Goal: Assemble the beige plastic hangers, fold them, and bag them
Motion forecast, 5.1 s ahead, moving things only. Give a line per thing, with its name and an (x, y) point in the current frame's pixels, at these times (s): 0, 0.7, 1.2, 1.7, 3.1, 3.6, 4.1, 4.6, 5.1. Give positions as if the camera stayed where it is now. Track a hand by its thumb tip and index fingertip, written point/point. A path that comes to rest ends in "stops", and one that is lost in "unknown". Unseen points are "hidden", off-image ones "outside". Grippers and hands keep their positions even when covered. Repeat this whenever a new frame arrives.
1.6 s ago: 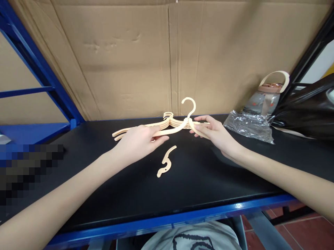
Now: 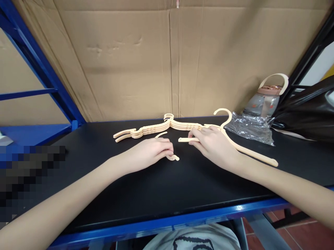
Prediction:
beige folding plastic hanger: (221, 130) (220, 139) (217, 139) (216, 138) (214, 140) (216, 138) (216, 138) (217, 139) (223, 146)
beige notched hanger end piece: (170, 157) (164, 146) (165, 152) (165, 157) (166, 164) (164, 162) (165, 161) (165, 163) (166, 165)
left hand: (173, 152)/(170, 160) (173, 150)/(169, 153) (174, 152)/(170, 161) (173, 155)/(164, 166) (175, 161)/(169, 173) (176, 157)/(168, 172) (175, 157)/(173, 169) (174, 159)/(174, 171) (171, 160)/(170, 171)
right hand: (191, 140)/(192, 140) (191, 148)/(191, 150) (188, 151)/(190, 154) (187, 152)/(190, 155) (188, 153)/(190, 158) (190, 151)/(189, 156) (189, 152)/(189, 157) (189, 154)/(191, 158) (189, 157)/(193, 160)

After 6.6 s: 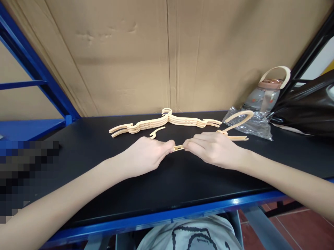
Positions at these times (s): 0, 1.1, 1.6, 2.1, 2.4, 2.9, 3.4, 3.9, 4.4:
beige folding plastic hanger: (220, 133) (219, 133) (219, 133) (191, 116) (185, 104) (175, 106) (169, 116) (154, 145) (153, 147)
beige notched hanger end piece: hidden hidden hidden hidden (133, 125) (121, 126) (118, 143) (96, 165) (93, 166)
beige notched hanger end piece: (155, 133) (155, 133) (155, 133) (155, 133) (155, 133) (164, 136) (171, 139) (193, 150) (190, 133)
left hand: (166, 150)/(165, 156) (171, 153)/(166, 158) (171, 149)/(165, 155) (148, 129)/(141, 139) (140, 117)/(134, 131) (161, 135)/(159, 135) (165, 153)/(172, 152) (179, 138)/(184, 139) (183, 132)/(186, 128)
right hand: (192, 143)/(191, 150) (186, 147)/(190, 151) (185, 148)/(188, 149) (188, 136)/(181, 124) (198, 119)/(198, 103) (193, 122)/(197, 127) (190, 129)/(191, 127) (179, 146)/(183, 147) (190, 137)/(184, 132)

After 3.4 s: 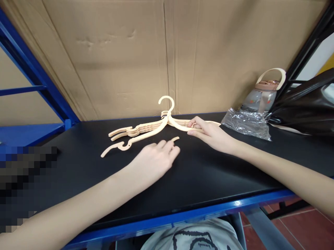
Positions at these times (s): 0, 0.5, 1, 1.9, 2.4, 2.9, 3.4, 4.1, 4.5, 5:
beige folding plastic hanger: (169, 119) (154, 148) (152, 150) (146, 144) (145, 144) (143, 144) (143, 145) (146, 140) (155, 107) (168, 105)
beige notched hanger end piece: (117, 147) (96, 169) (93, 170) (72, 159) (74, 159) (75, 159) (75, 161) (85, 156) (93, 135) (105, 124)
beige notched hanger end piece: (170, 142) (192, 152) (189, 135) (195, 130) (194, 133) (191, 137) (189, 140) (199, 146) (207, 126) (211, 117)
left hand: (165, 156)/(172, 154) (178, 140)/(183, 141) (182, 134)/(185, 131) (180, 139)/(180, 140) (178, 140)/(180, 139) (178, 141)/(179, 142) (179, 143)/(180, 145) (180, 147)/(190, 146) (169, 124)/(176, 110) (143, 115)/(143, 117)
right hand: (189, 131)/(191, 129) (179, 148)/(182, 149) (190, 139)/(184, 134) (190, 130)/(193, 137) (191, 133)/(196, 142) (190, 138)/(192, 145) (192, 143)/(193, 146) (188, 149)/(199, 152) (191, 133)/(199, 133) (199, 121)/(201, 119)

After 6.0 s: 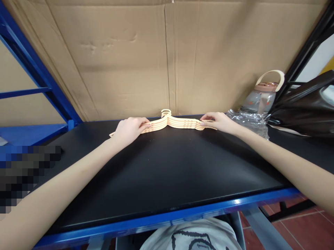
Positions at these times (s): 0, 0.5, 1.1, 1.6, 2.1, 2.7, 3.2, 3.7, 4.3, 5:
beige folding plastic hanger: (167, 117) (167, 117) (168, 117) (168, 116) (168, 117) (168, 116) (171, 106) (190, 124) (178, 141) (175, 145)
beige notched hanger end piece: hidden hidden hidden hidden hidden hidden (212, 117) (247, 141) (234, 142) (224, 143)
left hand: (150, 124)/(148, 126) (152, 129)/(145, 126) (141, 135)/(133, 133) (147, 129)/(138, 127) (146, 125)/(140, 124) (143, 125)/(142, 127) (146, 122)/(143, 123) (162, 142)/(157, 142) (147, 160)/(141, 159) (95, 170)/(99, 168)
right hand: (200, 124)/(201, 122) (200, 127)/(200, 121) (201, 129)/(200, 123) (198, 129)/(198, 122) (198, 126)/(198, 122) (198, 123)/(199, 124) (201, 119)/(204, 119) (190, 135)/(195, 137) (185, 146)/(191, 146) (178, 158)/(173, 147)

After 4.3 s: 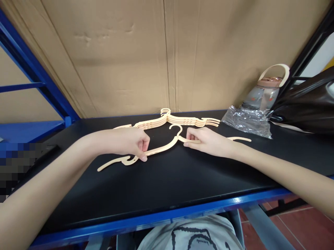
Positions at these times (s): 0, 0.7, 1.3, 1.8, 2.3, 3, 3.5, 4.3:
beige folding plastic hanger: (177, 138) (174, 143) (171, 145) (170, 144) (172, 142) (169, 144) (169, 145) (176, 166)
beige notched hanger end piece: (236, 140) (225, 140) (221, 139) (221, 138) (216, 140) (204, 137) (190, 152) (182, 149)
left hand: (146, 158)/(140, 156) (92, 168)/(97, 166) (158, 150)/(159, 149) (163, 155)/(161, 152) (161, 155)/(160, 152) (158, 158)/(157, 154) (157, 161)/(156, 153) (153, 156)/(158, 160)
right hand: (185, 143)/(191, 143) (178, 156)/(172, 144) (176, 160)/(167, 151) (177, 161)/(168, 150) (196, 142)/(206, 135) (190, 159)/(198, 156) (192, 160)/(179, 155) (190, 148)/(187, 148)

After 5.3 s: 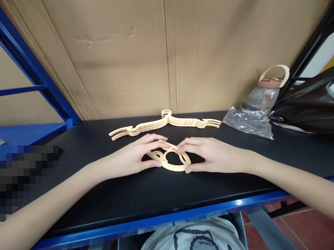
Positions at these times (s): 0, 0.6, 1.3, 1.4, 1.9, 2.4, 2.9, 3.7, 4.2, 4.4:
beige folding plastic hanger: (175, 160) (141, 149) (135, 149) stops
beige notched hanger end piece: (168, 148) (149, 146) (128, 144) (128, 144) (128, 144) (128, 144) (128, 144) (128, 144) hidden hidden
beige folding plastic hanger: (168, 116) (168, 116) (168, 116) (169, 116) (170, 115) (171, 115) (179, 116) (176, 103) (178, 130) (183, 133)
left hand: (161, 164)/(171, 151) (142, 159)/(148, 140) (139, 137)/(141, 126) (134, 129)/(133, 119) (139, 139)/(135, 136) (139, 139)/(134, 138) (140, 134)/(132, 135) (138, 127)/(135, 128) (139, 149)/(137, 148) (140, 153)/(135, 152)
right hand: (185, 173)/(175, 155) (185, 161)/(176, 148) (196, 127)/(192, 120) (197, 123)/(194, 118) (199, 121)/(197, 122) (201, 115)/(198, 123) (202, 115)/(196, 121) (205, 113)/(207, 119) (201, 142)/(212, 141) (200, 156)/(212, 146)

